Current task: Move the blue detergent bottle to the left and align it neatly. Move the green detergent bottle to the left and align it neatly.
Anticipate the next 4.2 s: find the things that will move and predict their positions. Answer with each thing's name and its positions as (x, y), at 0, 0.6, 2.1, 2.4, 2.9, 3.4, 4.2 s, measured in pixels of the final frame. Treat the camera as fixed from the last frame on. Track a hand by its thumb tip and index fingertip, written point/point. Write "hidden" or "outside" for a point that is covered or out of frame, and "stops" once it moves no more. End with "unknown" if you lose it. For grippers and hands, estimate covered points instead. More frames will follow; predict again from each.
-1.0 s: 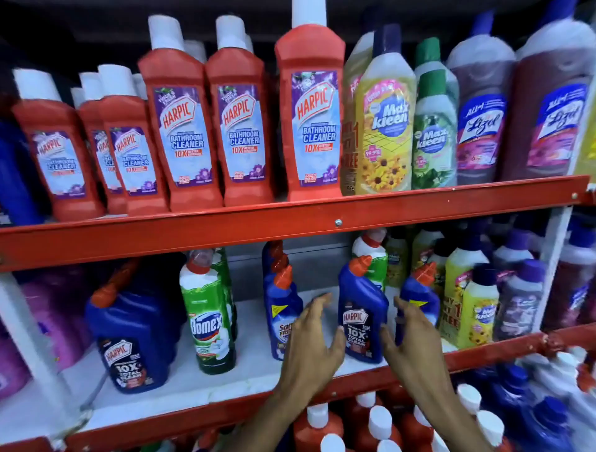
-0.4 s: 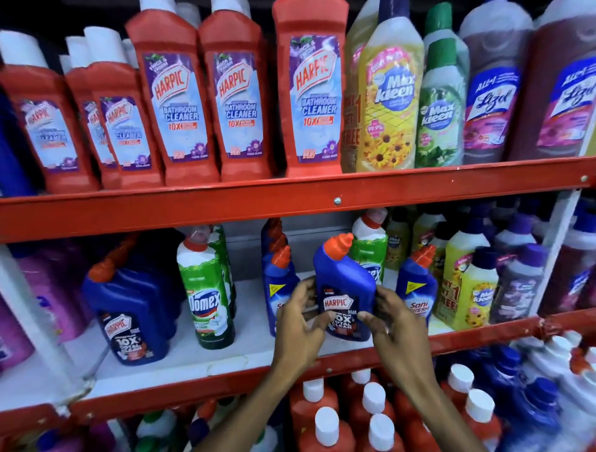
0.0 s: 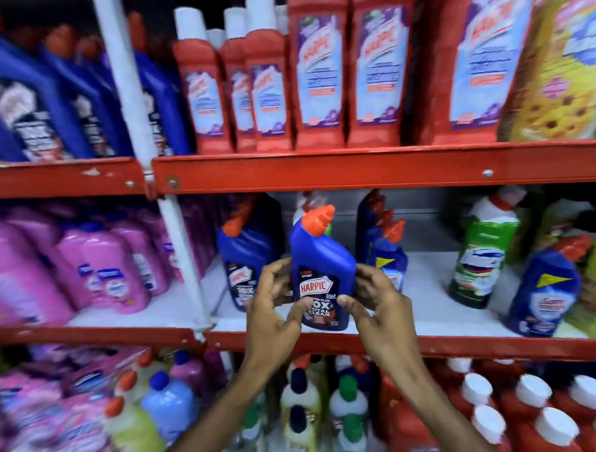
blue Harpic toilet cleaner bottle: (322, 274) (245, 282) stops
green Domex bottle: (483, 252) (483, 252) (482, 247) (479, 257) (360, 265) (311, 263) (310, 271)
left hand: (308, 302)/(294, 264) (241, 300)/(222, 276) (466, 282)/(461, 246) (466, 292)/(460, 251) (351, 299)/(338, 258) (305, 301)/(292, 259) (462, 320)/(466, 276)
right hand: (340, 300)/(347, 271) (260, 299)/(266, 278) (476, 296)/(486, 272) (488, 293)/(490, 273) (375, 297)/(382, 266) (325, 294)/(328, 268) (509, 320)/(526, 278)

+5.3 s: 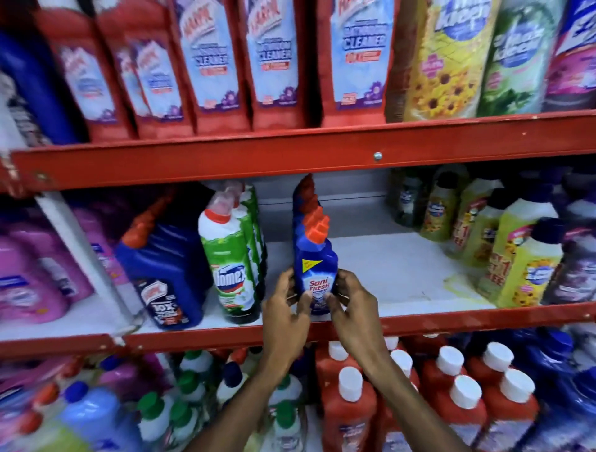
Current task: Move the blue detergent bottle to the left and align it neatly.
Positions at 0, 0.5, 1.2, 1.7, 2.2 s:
left hand: (306, 293)/(300, 266) (308, 285)/(288, 260) (277, 300)/(268, 275) (217, 278)/(233, 270) (213, 292)/(214, 273)
right hand: (330, 295)/(326, 273) (329, 297)/(341, 262) (344, 296)/(344, 281) (255, 283)/(261, 265) (263, 287)/(265, 273)

